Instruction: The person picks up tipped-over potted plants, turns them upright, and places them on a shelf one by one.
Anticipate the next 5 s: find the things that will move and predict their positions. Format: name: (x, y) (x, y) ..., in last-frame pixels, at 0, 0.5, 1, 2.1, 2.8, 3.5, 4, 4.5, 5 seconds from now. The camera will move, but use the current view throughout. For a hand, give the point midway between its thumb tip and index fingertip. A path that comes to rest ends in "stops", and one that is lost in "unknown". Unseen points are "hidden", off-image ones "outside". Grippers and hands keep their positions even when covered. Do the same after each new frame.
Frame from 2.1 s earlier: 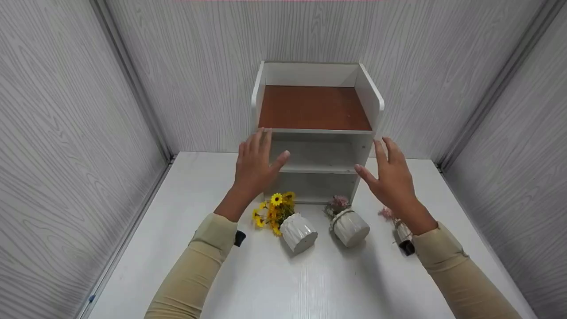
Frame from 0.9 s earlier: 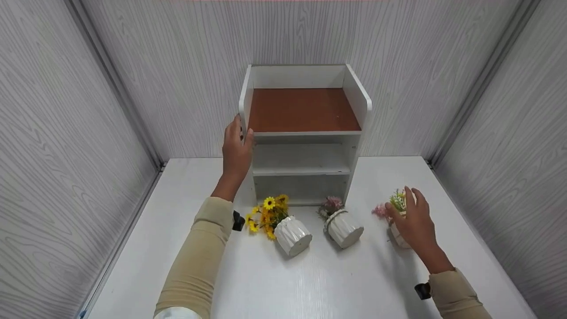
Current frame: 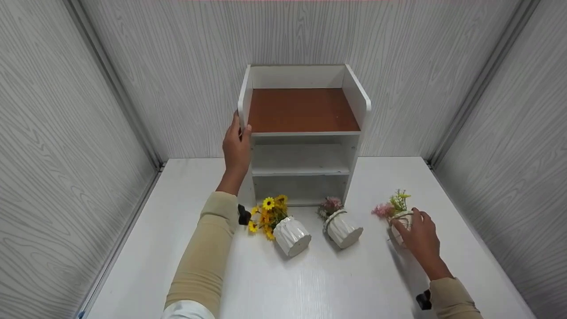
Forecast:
white pot with pink and yellow flowers: (402, 221) (405, 221) (395, 220) (399, 224) (407, 238) (396, 228) stops
right hand: (400, 211) (405, 219) (396, 217) (401, 226) (402, 240) (388, 227) (385, 223) (386, 217) (390, 217)

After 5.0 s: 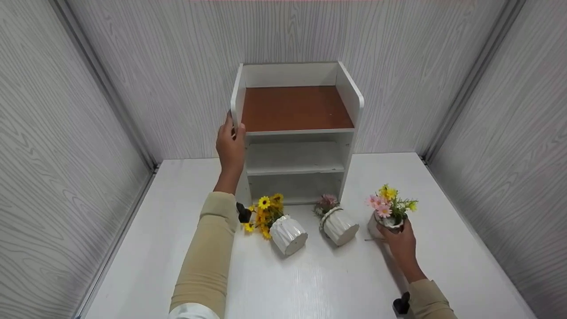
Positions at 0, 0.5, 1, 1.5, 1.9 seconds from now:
white pot with pink and yellow flowers: (387, 222) (386, 220) (380, 207) (371, 179) (356, 154)
right hand: (386, 213) (385, 212) (381, 199) (372, 170) (355, 145)

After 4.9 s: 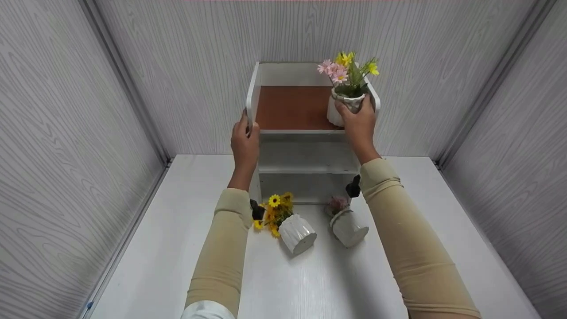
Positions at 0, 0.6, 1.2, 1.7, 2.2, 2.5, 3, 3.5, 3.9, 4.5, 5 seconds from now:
white pot with pink flowers: (346, 223) (346, 223) (346, 223) (346, 223) (346, 223) (345, 223) (345, 223) (344, 224) (346, 225) (355, 229) (360, 236)
right hand: (348, 91) (350, 100) (361, 145) (367, 185) (356, 209) (350, 217) (350, 218) (349, 221) (353, 224) (359, 231) (364, 238)

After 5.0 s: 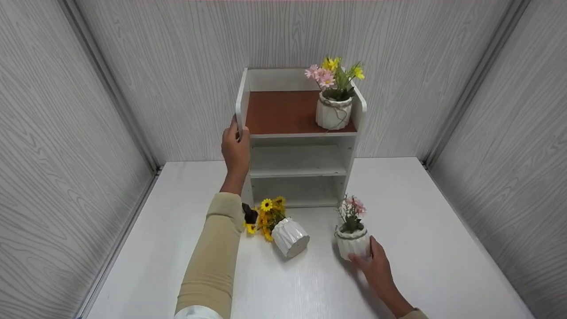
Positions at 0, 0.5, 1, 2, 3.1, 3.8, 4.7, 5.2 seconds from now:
white pot with pink flowers: (352, 237) (351, 236) (348, 233) (349, 229) (349, 228) (349, 229) (338, 211) (332, 189)
right hand: (356, 239) (350, 238) (346, 235) (350, 227) (346, 221) (346, 222) (337, 204) (332, 183)

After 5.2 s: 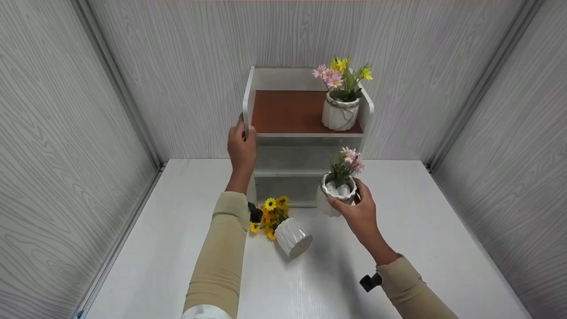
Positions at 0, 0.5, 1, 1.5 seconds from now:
white pot with pink flowers: (338, 190) (324, 163) (314, 137) (307, 124)
right hand: (337, 183) (323, 158) (312, 130) (304, 117)

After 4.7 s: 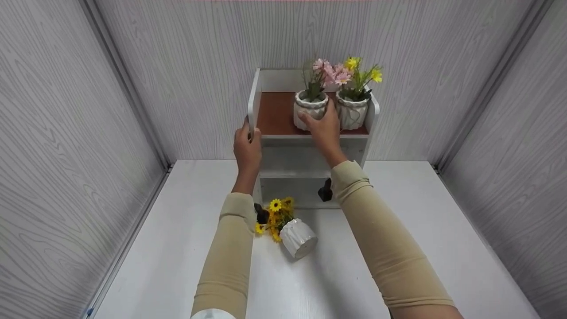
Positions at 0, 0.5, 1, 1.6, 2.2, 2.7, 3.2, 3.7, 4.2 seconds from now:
white pot with yellow sunflowers: (292, 232) (292, 232) (292, 232) (292, 232) (292, 232) (291, 232) (293, 231) (297, 231) (304, 235)
right hand: (310, 100) (315, 109) (319, 130) (310, 189) (301, 217) (296, 228) (298, 230) (305, 232) (309, 240)

